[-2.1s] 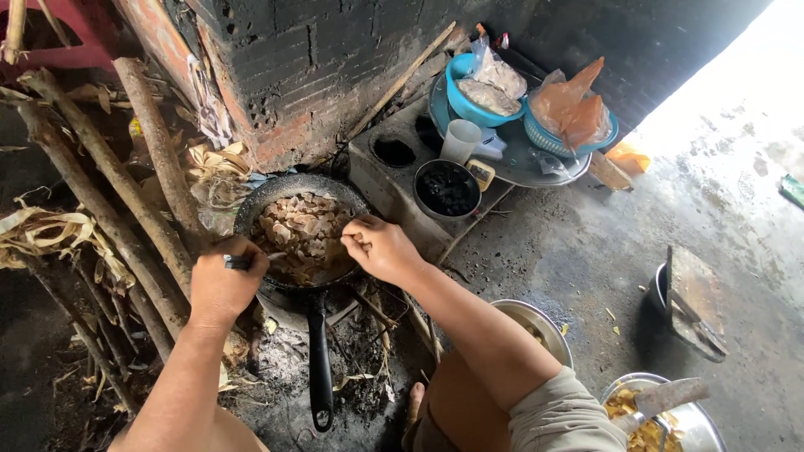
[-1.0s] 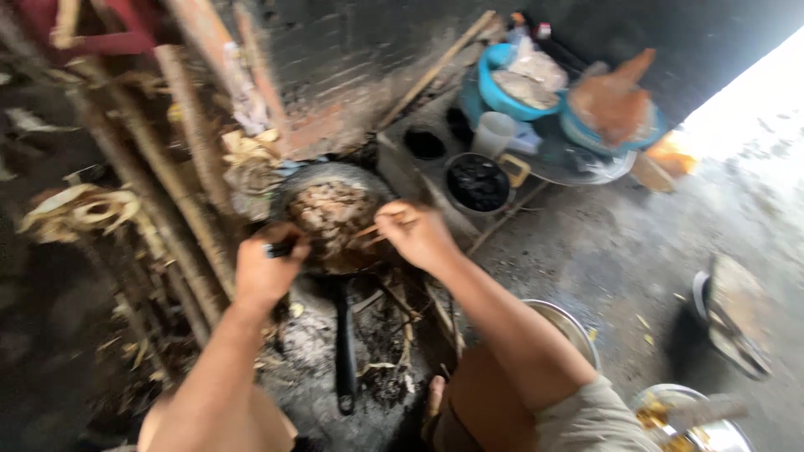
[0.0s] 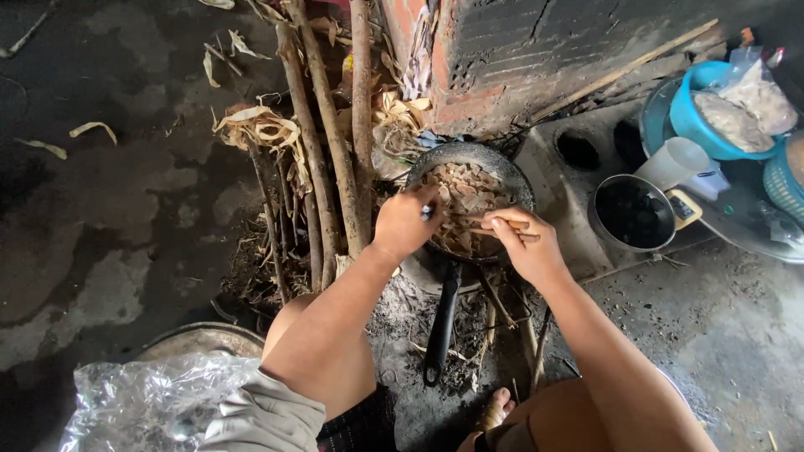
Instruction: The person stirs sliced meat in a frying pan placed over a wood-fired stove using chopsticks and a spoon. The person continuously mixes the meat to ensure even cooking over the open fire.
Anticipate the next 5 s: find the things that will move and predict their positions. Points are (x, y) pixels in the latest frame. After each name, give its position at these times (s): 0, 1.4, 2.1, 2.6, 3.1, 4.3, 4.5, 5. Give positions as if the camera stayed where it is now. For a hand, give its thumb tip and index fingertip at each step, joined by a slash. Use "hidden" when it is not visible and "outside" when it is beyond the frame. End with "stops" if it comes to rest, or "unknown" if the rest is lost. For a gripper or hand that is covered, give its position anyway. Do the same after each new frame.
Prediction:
wooden chopsticks: (500, 229) (507, 206) (488, 182) (495, 190) (510, 195) (519, 205) (530, 208) (512, 220)
black-handled metal spoon: (431, 210) (440, 207) (427, 195) (430, 205) (432, 206) (432, 205) (438, 207) (417, 200)
left hand: (441, 213)/(440, 201) (443, 210)/(440, 207) (435, 195)/(429, 188) (449, 210)/(445, 203) (443, 210)/(440, 200) (436, 211)/(435, 207) (444, 218)/(443, 211) (430, 201)/(426, 198)
right hand: (498, 222)/(488, 220) (501, 200)/(500, 199) (489, 180)/(486, 177) (496, 191)/(493, 188) (525, 192)/(520, 187) (532, 200)/(527, 203) (541, 197)/(541, 199) (514, 207)/(507, 206)

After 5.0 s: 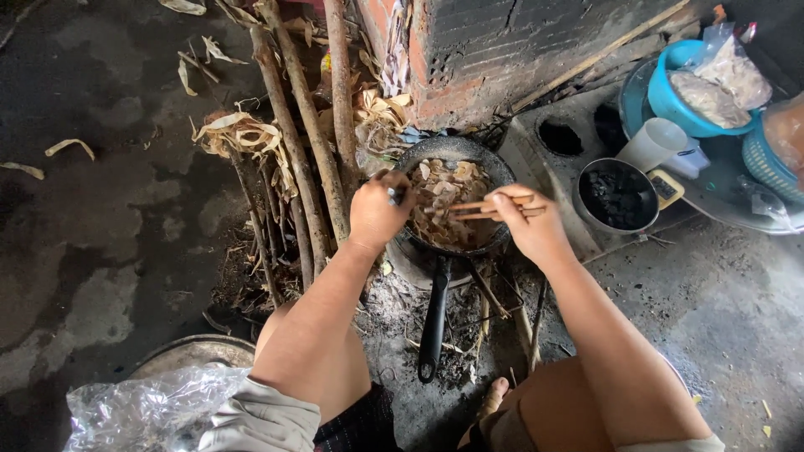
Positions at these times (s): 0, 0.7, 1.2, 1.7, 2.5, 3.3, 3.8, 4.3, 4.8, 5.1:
wooden chopsticks: (495, 210) (505, 213) (508, 205) (501, 210) (504, 219) (514, 207) (498, 200) (509, 199) (477, 174) (477, 181)
black-handled metal spoon: (401, 196) (411, 203) (410, 201) (412, 202) (414, 206) (413, 204) (412, 204) (407, 199) (412, 192) (409, 189)
left hand: (413, 196)/(409, 194) (419, 203)/(417, 204) (420, 201)/(417, 200) (422, 206)/(417, 207) (427, 212)/(421, 211) (422, 207)/(421, 207) (421, 209)/(419, 208) (421, 202)/(420, 199) (427, 194)/(421, 189) (424, 190)/(418, 183)
right hand: (496, 197)/(489, 196) (504, 201)/(504, 201) (505, 202)/(506, 204) (510, 193)/(503, 197) (502, 202)/(503, 207) (529, 191)/(521, 193) (497, 198)/(493, 196) (514, 186)/(510, 184) (479, 176)/(478, 174) (474, 178)/(471, 174)

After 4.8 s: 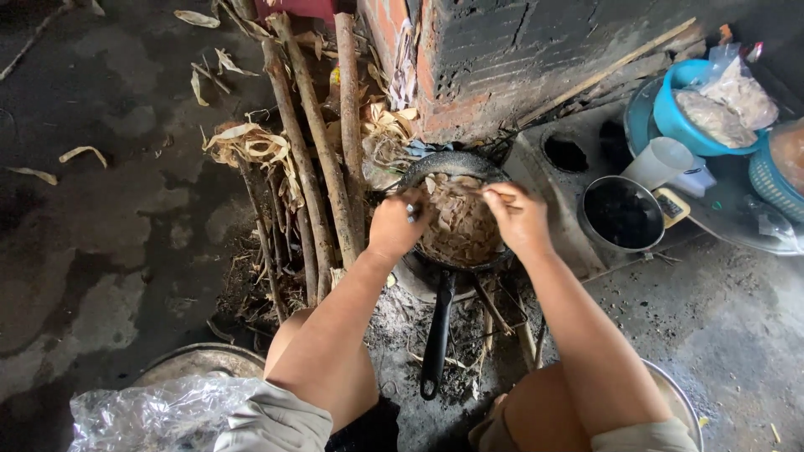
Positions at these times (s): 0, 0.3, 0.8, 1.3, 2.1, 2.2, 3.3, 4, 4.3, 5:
wooden chopsticks: (481, 193) (481, 201) (489, 203) (500, 211) (478, 233) (483, 232) (491, 224) (491, 220) (497, 221) (511, 219)
left hand: (431, 212)/(425, 206) (428, 208)/(422, 200) (440, 223)/(429, 214) (428, 222)/(425, 214) (425, 219)/(422, 217) (428, 220)/(426, 216) (424, 219)/(422, 212) (425, 217)/(422, 213) (430, 214)/(425, 210) (417, 214)/(410, 215)
right hand: (483, 195)/(482, 193) (478, 197)/(475, 193) (488, 202)/(488, 199) (495, 210)/(490, 208) (474, 230)/(470, 226) (477, 229)/(475, 225) (492, 217)/(485, 213) (494, 215)/(489, 215) (488, 217)/(483, 216) (522, 205)/(519, 203)

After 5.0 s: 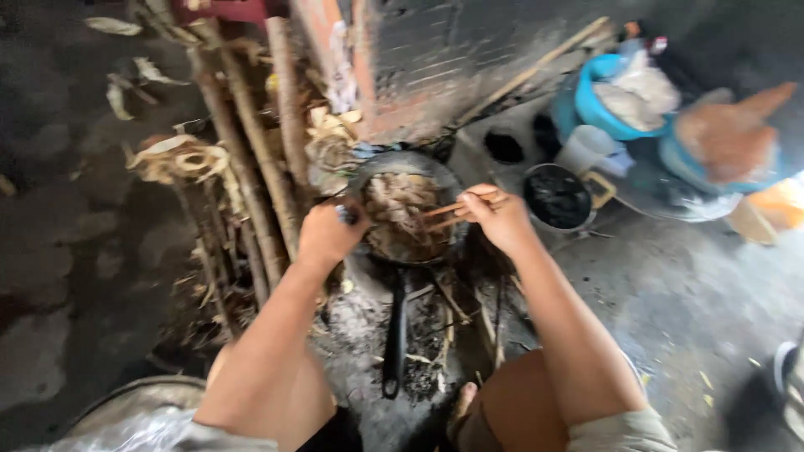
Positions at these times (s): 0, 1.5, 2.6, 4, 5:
wooden chopsticks: (455, 212) (459, 206) (439, 224) (430, 263) (409, 269)
black-handled metal spoon: (352, 216) (360, 217) (353, 216) (389, 258) (382, 242)
left hand: (364, 216)/(357, 217) (365, 219)/(364, 213) (362, 215)/(360, 211) (394, 270)/(388, 259) (385, 242)/(385, 246)
right hand: (464, 198)/(461, 197) (465, 201)/(461, 200) (442, 215)/(436, 212) (431, 284)/(416, 278) (424, 283)/(419, 279)

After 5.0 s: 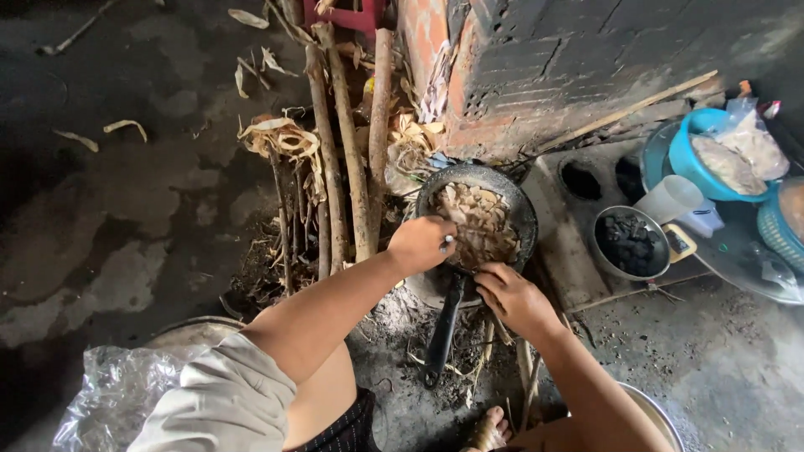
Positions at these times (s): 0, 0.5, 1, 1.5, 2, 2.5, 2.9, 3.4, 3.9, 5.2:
wooden chopsticks: (470, 270) (526, 245) (494, 246) (497, 241) (521, 237) (515, 243) (530, 241) (539, 249) (536, 248) (522, 249)
black-handled metal spoon: (448, 240) (436, 217) (429, 200) (443, 214) (450, 221) (451, 225) (450, 225) (449, 229) (445, 230) (434, 211)
left hand: (452, 241)/(450, 245) (445, 227)/(442, 230) (440, 204)/(438, 209) (453, 217)/(452, 221) (451, 221)/(449, 223) (461, 223)/(456, 220) (456, 226)/(452, 225) (460, 231)/(459, 229) (460, 235)/(458, 228) (445, 221)/(429, 235)
right hand: (481, 286)/(478, 281) (528, 251)/(524, 245) (489, 245)/(484, 242) (496, 250)/(492, 244) (531, 239)/(523, 232) (510, 243)/(507, 237) (523, 238)/(518, 231) (539, 244)/(532, 237) (526, 244)/(523, 237) (528, 240)/(519, 240)

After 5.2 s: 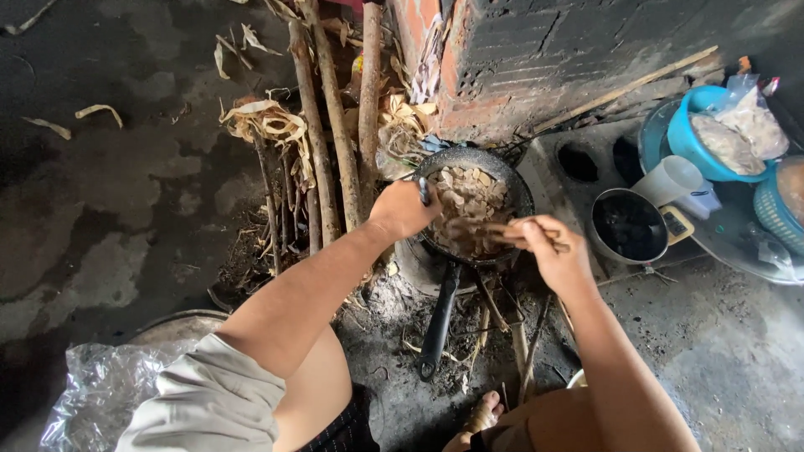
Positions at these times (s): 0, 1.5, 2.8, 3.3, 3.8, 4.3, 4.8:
wooden chopsticks: (520, 236) (528, 230) (529, 222) (521, 209) (486, 217) (515, 224) (517, 232)
black-handled metal spoon: (427, 197) (436, 209) (427, 199) (430, 201) (414, 186) (424, 199) (435, 207)
left hand: (438, 207)/(422, 222) (444, 214)/(441, 213) (436, 201)/(438, 204) (436, 202)/(435, 208) (425, 188)/(426, 191) (445, 206)/(444, 197) (449, 211)/(447, 209)
right hand: (526, 226)/(516, 226) (522, 229)/(523, 225) (519, 219)/(517, 215) (519, 214)/(514, 210) (482, 219)/(477, 213) (505, 224)/(501, 220) (508, 233)/(503, 226)

